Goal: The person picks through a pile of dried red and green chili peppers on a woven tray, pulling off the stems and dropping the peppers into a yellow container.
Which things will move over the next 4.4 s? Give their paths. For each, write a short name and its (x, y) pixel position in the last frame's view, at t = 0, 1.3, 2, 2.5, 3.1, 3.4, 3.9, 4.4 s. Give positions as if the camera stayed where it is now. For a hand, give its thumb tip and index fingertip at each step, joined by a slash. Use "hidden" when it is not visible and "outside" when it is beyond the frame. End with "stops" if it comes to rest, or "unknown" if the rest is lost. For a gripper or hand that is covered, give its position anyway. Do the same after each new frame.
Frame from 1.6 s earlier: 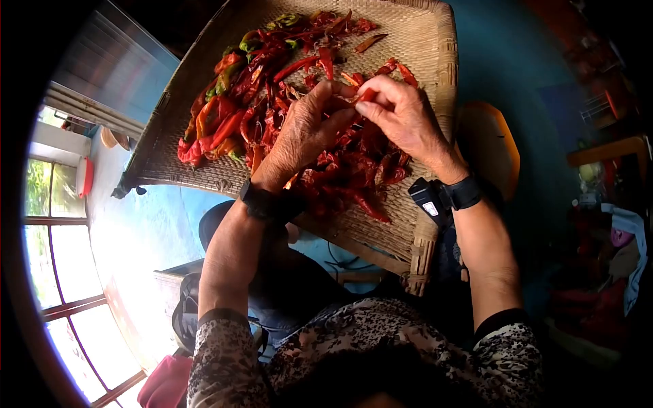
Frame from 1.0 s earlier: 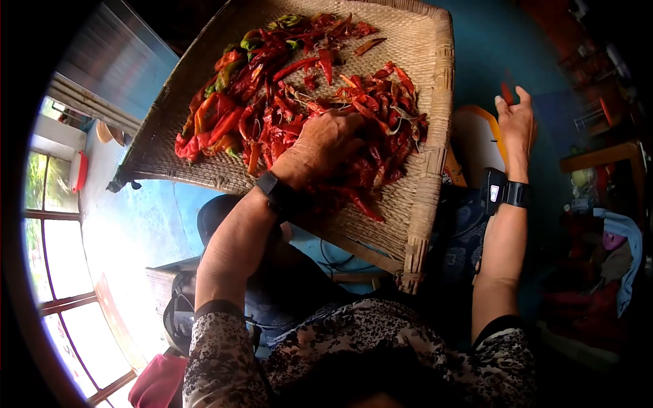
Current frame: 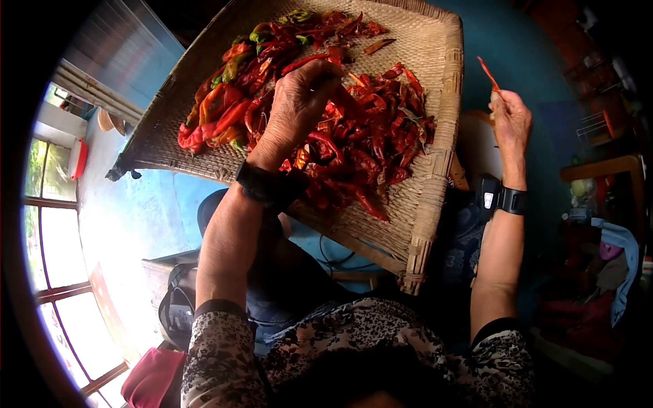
red chili pepper with stem: (345, 100) (352, 100) (509, 95) hidden hidden hidden hidden hidden
dried red chili pepper: hidden hidden hidden (367, 95) (507, 86) hidden hidden hidden
left hand: (336, 78)/(337, 72) (347, 72)/(361, 72) (369, 148)/(390, 134) (369, 101)/(375, 95) (351, 155)/(359, 138) (347, 146)/(349, 137) (365, 105)/(365, 92) (348, 127)/(353, 122)
right hand: (490, 91)/(489, 90) (428, 106)/(428, 84) (496, 93)/(501, 93) (375, 113)/(375, 96) (493, 94)/(498, 100) (445, 98)/(447, 88) (391, 96)/(391, 94) (472, 98)/(476, 98)

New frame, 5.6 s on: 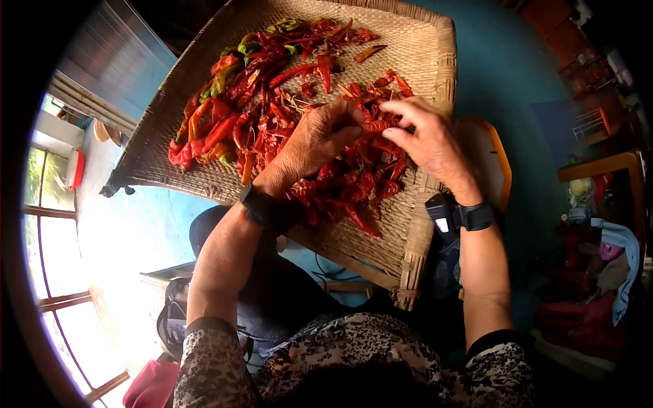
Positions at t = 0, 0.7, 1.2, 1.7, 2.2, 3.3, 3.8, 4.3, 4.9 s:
wrinkled red chili pepper: hidden hidden hidden (381, 116) (398, 118) hidden hidden hidden hidden
red chili pepper with stem: hidden hidden hidden hidden hidden hidden hidden (339, 115) (505, 100)
left hand: (356, 129)/(360, 121) (302, 132)/(297, 114) (321, 121)/(319, 114) (334, 123)/(351, 94) (345, 133)/(353, 120) (356, 131)/(354, 111) (328, 123)/(339, 116) (337, 93)/(345, 80) (336, 103)/(337, 102)
right hand: (389, 127)/(388, 101) (442, 116)/(445, 97) (376, 118)/(372, 103) (403, 101)/(398, 89) (417, 107)/(413, 100) (397, 84)/(388, 90) (482, 105)/(489, 97) (330, 145)/(330, 136) (484, 103)/(487, 99)

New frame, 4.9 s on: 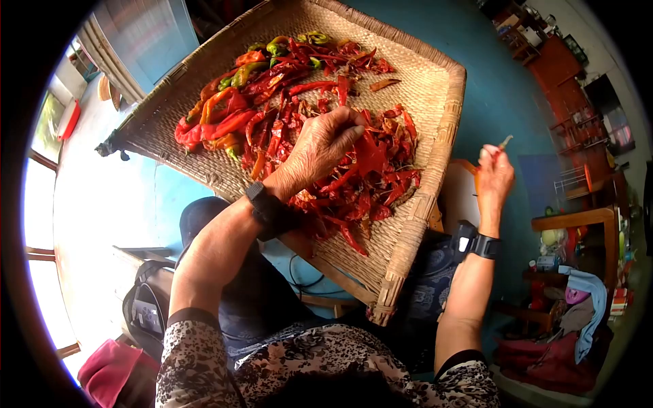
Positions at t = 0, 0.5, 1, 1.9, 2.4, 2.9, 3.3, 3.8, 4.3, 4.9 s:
broad red chili pepper: (367, 155) (368, 160) (488, 143) hidden hidden hidden hidden hidden hidden hidden
curved red chili pepper: hidden hidden hidden hidden (377, 135) (471, 137) hidden hidden hidden hidden
left hand: (357, 126)/(357, 125) (370, 136)/(374, 134) (349, 116)/(354, 111) (357, 166)/(348, 155) (367, 138)/(360, 137) (343, 125)/(340, 117) (349, 160)/(357, 137) (334, 127)/(332, 120) (347, 118)/(347, 114) (334, 122)/(341, 107)
right hand: (479, 151)/(482, 147) (376, 155)/(378, 142) (478, 140)/(479, 143) (465, 137)/(466, 144) (387, 149)/(389, 135) (483, 133)/(482, 133) (446, 152)/(453, 142) (386, 151)/(395, 149) (464, 149)/(470, 144) (388, 142)/(398, 145)

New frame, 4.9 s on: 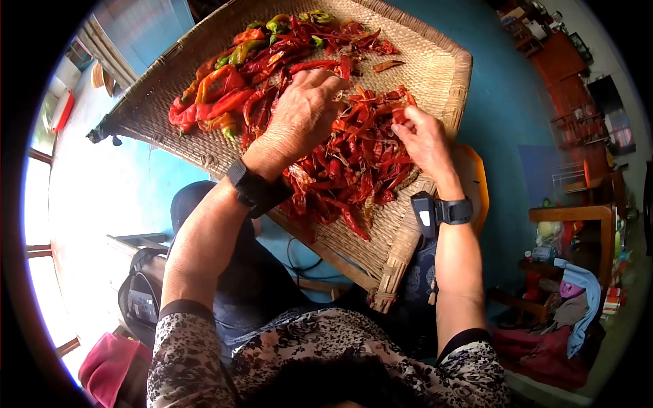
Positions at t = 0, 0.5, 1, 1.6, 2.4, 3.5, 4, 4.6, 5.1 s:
small red chili pepper: (400, 115) (492, 125) hidden hidden hidden hidden hidden hidden hidden
left hand: (338, 101)/(346, 86) (382, 180)/(391, 149) (348, 128)/(345, 127) (366, 135)/(379, 113) (338, 110)/(332, 105) (349, 126)/(343, 119) (321, 117)/(324, 107) (321, 118)/(325, 105) (340, 132)/(354, 109)
right hand: (393, 124)/(403, 127) (481, 127)/(483, 126) (395, 149)/(401, 146) (486, 138)/(492, 133) (407, 149)/(399, 144) (443, 120)/(445, 110) (367, 94)/(370, 91) (393, 128)/(389, 120) (398, 123)/(395, 110)

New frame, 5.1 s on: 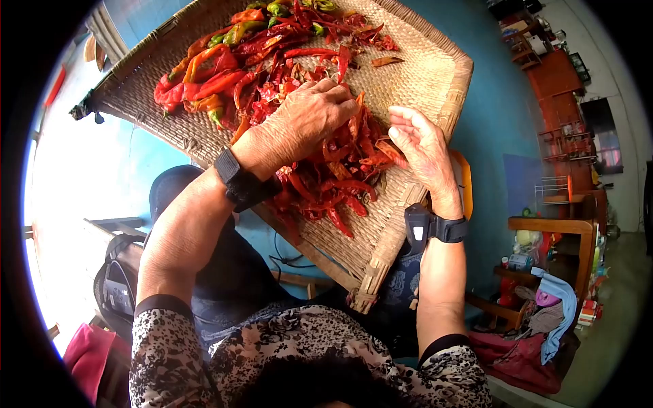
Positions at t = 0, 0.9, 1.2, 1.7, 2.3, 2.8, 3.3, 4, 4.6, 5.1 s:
red chili pepper with stem: hidden (376, 159) (373, 167) (485, 150) hidden hidden hidden hidden hidden hidden
dark red chili pepper: hidden hidden hidden (393, 156) (391, 151) (441, 142) hidden hidden hidden hidden
left hand: (333, 126)/(351, 102) (329, 107)/(338, 98) (335, 109)/(344, 98) (341, 113)/(349, 106) (330, 119)/(344, 109) (335, 117)/(347, 109) (337, 119)/(346, 114) (335, 112)/(335, 103) (341, 126)/(359, 119) (335, 126)/(342, 121)
right hand: (395, 122)/(394, 108) (382, 135)/(378, 124) (384, 153)/(380, 141) (502, 148)/(509, 144) (397, 158)/(394, 140) (453, 135)/(451, 131) (436, 132)/(438, 124) (437, 121)/(435, 118) (391, 141)/(395, 129) (412, 130)/(415, 129)

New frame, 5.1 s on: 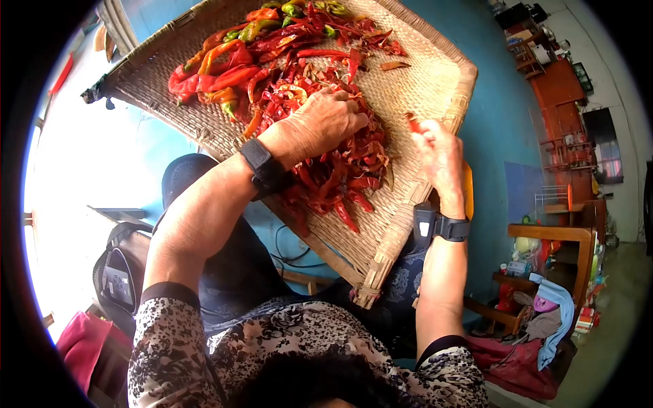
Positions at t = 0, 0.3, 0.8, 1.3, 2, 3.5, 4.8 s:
small red chili pepper: (414, 124) (484, 140) hidden hidden hidden hidden hidden
left hand: (346, 123)/(352, 119) (353, 116)/(356, 111) (351, 114)/(348, 108) (350, 111)/(345, 107) (348, 113)/(344, 109) (341, 113)/(338, 109) (339, 115)/(337, 112)
right hand: (418, 131)/(422, 130) (480, 146)/(484, 145) (371, 150)/(374, 140) (451, 126)/(452, 122) (375, 161)/(376, 152) (371, 163)/(373, 147) (393, 156)/(397, 146)

